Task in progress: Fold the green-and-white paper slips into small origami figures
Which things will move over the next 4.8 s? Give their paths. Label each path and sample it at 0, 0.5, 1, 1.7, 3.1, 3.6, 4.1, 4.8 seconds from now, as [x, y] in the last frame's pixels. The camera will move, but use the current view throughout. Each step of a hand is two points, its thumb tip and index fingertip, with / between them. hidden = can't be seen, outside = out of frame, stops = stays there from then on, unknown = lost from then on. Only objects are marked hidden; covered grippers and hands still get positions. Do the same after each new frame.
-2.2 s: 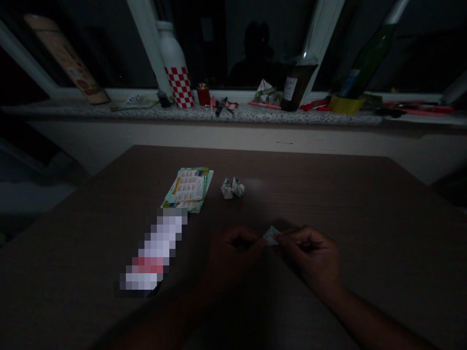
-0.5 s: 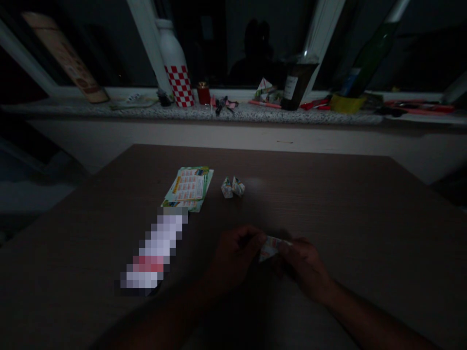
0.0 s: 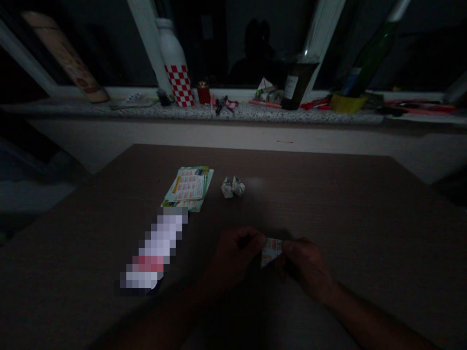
small folded green-and-white paper figure: [271, 249] [270, 247] [275, 250] [278, 248] [279, 261] [268, 251] [268, 253] [276, 267]
left hand: [267, 237]/[265, 248] [265, 235]/[261, 246] [267, 239]/[266, 250] [270, 239]/[268, 252] [270, 249]/[266, 263] [261, 238]/[254, 252] [262, 236]/[258, 254] [273, 252]/[258, 280]
right hand: [285, 242]/[282, 282] [280, 251]/[283, 282] [267, 259]/[283, 282] [265, 265]/[284, 282] [275, 262]/[278, 266] [273, 253]/[267, 245] [270, 253]/[266, 260] [264, 265]/[270, 281]

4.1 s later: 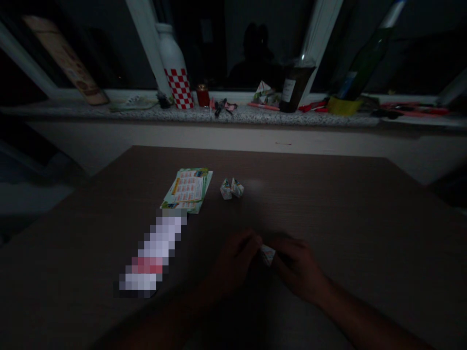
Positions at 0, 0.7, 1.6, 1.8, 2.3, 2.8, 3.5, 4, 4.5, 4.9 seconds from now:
small folded green-and-white paper figure: [267, 254] [274, 267] [269, 253] [271, 254] [272, 254] [268, 260] [267, 269] [266, 272] [271, 267] [274, 270]
left hand: [261, 237]/[257, 255] [272, 253]/[257, 281] [263, 243]/[262, 269] [268, 248]/[265, 275] [273, 255]/[274, 280] [267, 246]/[258, 270] [268, 250]/[259, 277] [269, 250]/[258, 269] [268, 252]/[258, 270] [270, 253]/[264, 272]
right hand: [269, 254]/[265, 261] [263, 266]/[269, 282] [276, 254]/[269, 268] [277, 248]/[274, 269] [278, 246]/[279, 278] [273, 249]/[276, 281] [270, 257]/[274, 284] [265, 260]/[273, 284] [271, 249]/[279, 270] [273, 249]/[278, 276]

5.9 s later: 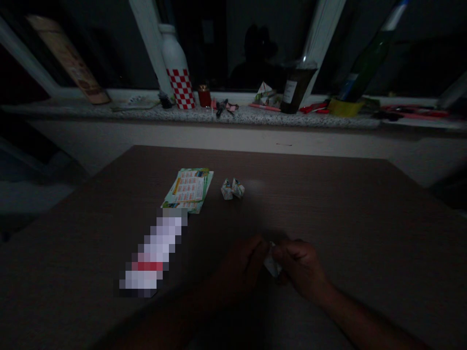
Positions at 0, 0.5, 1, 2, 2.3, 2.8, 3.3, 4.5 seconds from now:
small folded green-and-white paper figure: [272, 261] [267, 260] [275, 258] [271, 240] [271, 260] stops
left hand: [268, 245]/[266, 263] [262, 240]/[257, 260] [269, 246]/[262, 263] [268, 246]/[266, 257] [268, 247]/[267, 251] [265, 251]/[265, 257] [265, 249]/[271, 249] [269, 249]/[269, 250]
right hand: [271, 247]/[281, 275] [269, 249]/[275, 267] [275, 243]/[285, 267] [278, 238]/[275, 243] [272, 249]/[275, 261] [271, 250]/[273, 260] [273, 244]/[273, 257] [272, 246]/[271, 256]

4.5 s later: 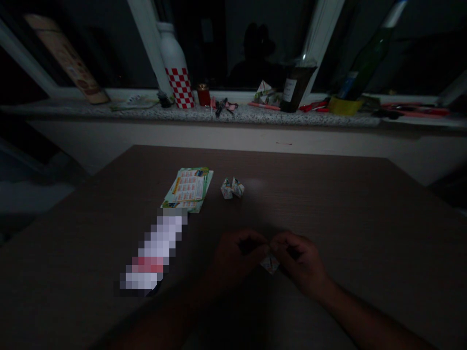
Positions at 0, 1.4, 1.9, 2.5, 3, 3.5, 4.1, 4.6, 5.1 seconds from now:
small folded green-and-white paper figure: [270, 261] [287, 255] [281, 259] [279, 265] [278, 266] [271, 253] [272, 246] stops
left hand: [269, 248]/[268, 249] [290, 292]/[290, 296] [270, 245]/[271, 264] [281, 262]/[270, 275] [274, 264]/[264, 275] [267, 248]/[266, 263] [266, 244]/[265, 261] [268, 243]/[265, 261] [270, 242]/[267, 261]
right hand: [272, 245]/[271, 255] [288, 225]/[285, 233] [279, 231]/[278, 236] [275, 238]/[271, 242] [273, 239]/[270, 237] [276, 245]/[278, 265] [265, 251]/[273, 272] [273, 247]/[279, 275] [276, 241]/[281, 277]

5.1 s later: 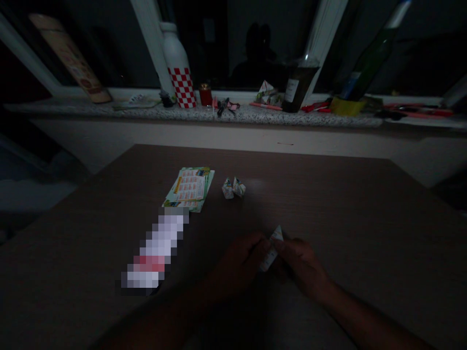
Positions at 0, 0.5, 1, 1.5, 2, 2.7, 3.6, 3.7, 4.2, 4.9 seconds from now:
small folded green-and-white paper figure: [272, 248] [263, 251] [271, 251] [271, 250] [272, 245] [269, 241] [259, 235] [261, 236] [263, 228] [258, 230]
left hand: [272, 242]/[268, 260] [265, 238]/[260, 259] [266, 253]/[269, 253] [267, 251]/[268, 256] [266, 246]/[268, 245] [264, 242]/[268, 244] [258, 249]/[257, 220] [261, 245]/[266, 229] [257, 235]/[258, 230] [255, 234]/[256, 233]
right hand: [278, 241]/[282, 277] [272, 254]/[264, 248] [276, 254]/[268, 252] [273, 255]/[266, 253] [270, 247]/[268, 244] [270, 246]/[265, 251] [271, 233]/[263, 244] [269, 236]/[260, 239] [263, 231]/[263, 243] [267, 238]/[272, 246]

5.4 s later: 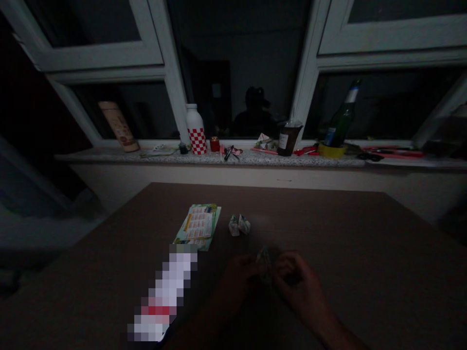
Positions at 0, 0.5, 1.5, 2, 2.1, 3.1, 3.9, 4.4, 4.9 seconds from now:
small folded green-and-white paper figure: [264, 264] [252, 251] [244, 218] [244, 223] [244, 224] [248, 227] stops
flat green-and-white paper slip: [199, 224] [199, 224] [199, 224] [199, 224] [199, 224] [199, 221] [267, 271] [276, 277] [273, 274]
left hand: [265, 267]/[264, 268] [257, 258]/[257, 259] [238, 239]/[237, 237] [242, 241]/[240, 238] [243, 242]/[241, 238] [204, 231]/[200, 233] [269, 260]/[270, 263] [269, 268]/[268, 268] [264, 263]/[264, 265]
right hand: [272, 270]/[274, 267] [258, 263]/[251, 267] [249, 225]/[248, 227] [245, 229]/[244, 223] [244, 230]/[243, 224] [257, 234]/[255, 229] [270, 271]/[268, 240] [276, 271]/[277, 244] [280, 267]/[282, 247]

